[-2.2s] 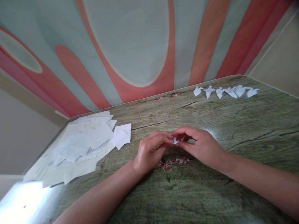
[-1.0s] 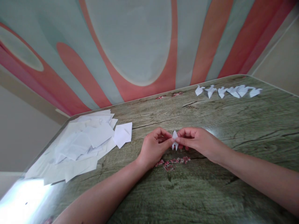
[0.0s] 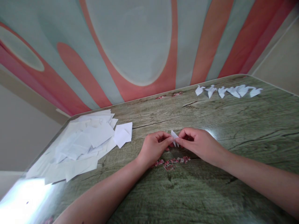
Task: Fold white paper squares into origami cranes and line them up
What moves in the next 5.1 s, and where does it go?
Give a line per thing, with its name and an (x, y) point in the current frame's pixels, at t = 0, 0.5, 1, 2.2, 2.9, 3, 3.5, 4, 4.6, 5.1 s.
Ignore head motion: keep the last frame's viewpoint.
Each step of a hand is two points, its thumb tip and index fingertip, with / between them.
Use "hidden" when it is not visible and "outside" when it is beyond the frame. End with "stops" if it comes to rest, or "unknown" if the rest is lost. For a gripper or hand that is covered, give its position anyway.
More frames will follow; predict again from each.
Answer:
small folded white paper crane: (175, 138) (176, 138) (175, 137) (175, 142) (173, 141) (173, 141) (173, 143) (172, 144) (173, 146) (173, 147)
left hand: (175, 139)/(175, 143) (176, 140)/(175, 145) (177, 139)/(174, 143) (178, 139)/(178, 145) (177, 139)/(176, 142) (177, 139)/(176, 142) (178, 139)/(176, 146) (177, 140)/(173, 146) (180, 144)/(176, 146) (179, 144)/(176, 146)
right hand: (176, 140)/(180, 145) (177, 140)/(180, 145) (176, 140)/(180, 146) (176, 138)/(175, 138) (177, 138)/(177, 141) (178, 138)/(177, 140) (176, 139)/(177, 137) (177, 140)/(177, 141) (177, 141)/(179, 143) (178, 141)/(178, 144)

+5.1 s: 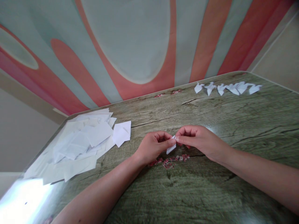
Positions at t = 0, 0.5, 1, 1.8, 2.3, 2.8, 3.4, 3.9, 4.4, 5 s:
small folded white paper crane: (172, 145) (172, 144) (172, 140) (175, 140) (174, 138) stops
left hand: (178, 142)/(175, 145) (176, 141)/(173, 145) (176, 140)/(174, 141) (178, 142)/(174, 147) (176, 139)/(173, 145) (172, 138)/(173, 129) (174, 140)/(171, 136) (174, 136)/(170, 137) stops
right hand: (177, 139)/(177, 142) (176, 138)/(175, 141) (176, 134)/(176, 138) (175, 138)/(177, 143) (177, 138)/(179, 143) (176, 137)/(180, 136) (178, 136)/(172, 134) (176, 137)/(172, 135) (176, 135)/(176, 137) (176, 134)/(177, 136)

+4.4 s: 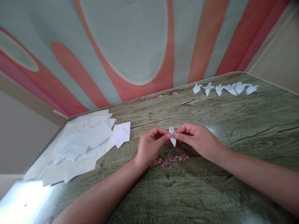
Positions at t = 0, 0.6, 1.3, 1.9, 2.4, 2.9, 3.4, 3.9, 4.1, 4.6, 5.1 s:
small folded white paper crane: (172, 136) (173, 136) (172, 135) (173, 135) (171, 131) (172, 139) (174, 132) (171, 130) stops
right hand: (175, 135)/(175, 138) (175, 134)/(175, 137) (174, 135)/(177, 134) (174, 135)/(176, 140) (179, 134)/(178, 137) (177, 136)/(169, 134) (175, 134)/(175, 134) (175, 133)/(174, 135) (175, 133)/(174, 134) (175, 131)/(176, 134) (174, 133)/(177, 132)

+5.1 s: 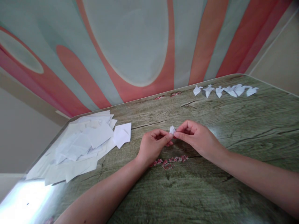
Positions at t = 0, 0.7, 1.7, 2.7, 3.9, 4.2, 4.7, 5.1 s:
small folded white paper crane: (172, 131) (173, 133) (171, 135) (173, 139) (173, 139) (174, 141) (173, 142) (168, 141)
left hand: (173, 136)/(172, 139) (176, 139)/(175, 141) (174, 138)/(171, 143) (168, 137)/(169, 136) (171, 138)/(171, 139) (172, 140)/(171, 141) (172, 140)/(172, 141) (168, 140)/(167, 140)
right hand: (174, 134)/(177, 133) (174, 135)/(173, 134) (174, 137)/(175, 141) (180, 134)/(177, 136) (175, 138)/(177, 139) stops

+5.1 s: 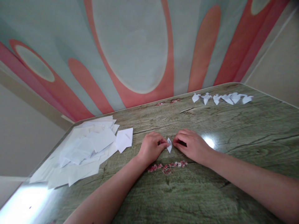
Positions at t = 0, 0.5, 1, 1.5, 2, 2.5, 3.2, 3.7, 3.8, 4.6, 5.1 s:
small folded white paper crane: (169, 146) (172, 145) (170, 145) (169, 143) (173, 146) (170, 147) (172, 154) (172, 148) (172, 148) (171, 145) (171, 143)
left hand: (169, 145)/(168, 145) (170, 146)/(169, 145) (168, 142)/(169, 143) (172, 148)/(169, 145) (171, 145)/(171, 146) (173, 146)/(172, 147) (176, 153)/(172, 154) (173, 146)/(173, 147) (173, 146)/(172, 147) (175, 143)/(174, 145) (174, 141)/(174, 144)
right hand: (174, 143)/(176, 145) (174, 142)/(176, 146) (173, 145)/(176, 146) (174, 145)/(172, 148) (174, 145)/(176, 146) (175, 143)/(174, 144) (175, 148)/(175, 151) (176, 144)/(176, 147) (176, 143)/(176, 146) (177, 141)/(176, 142) (177, 140)/(176, 143)

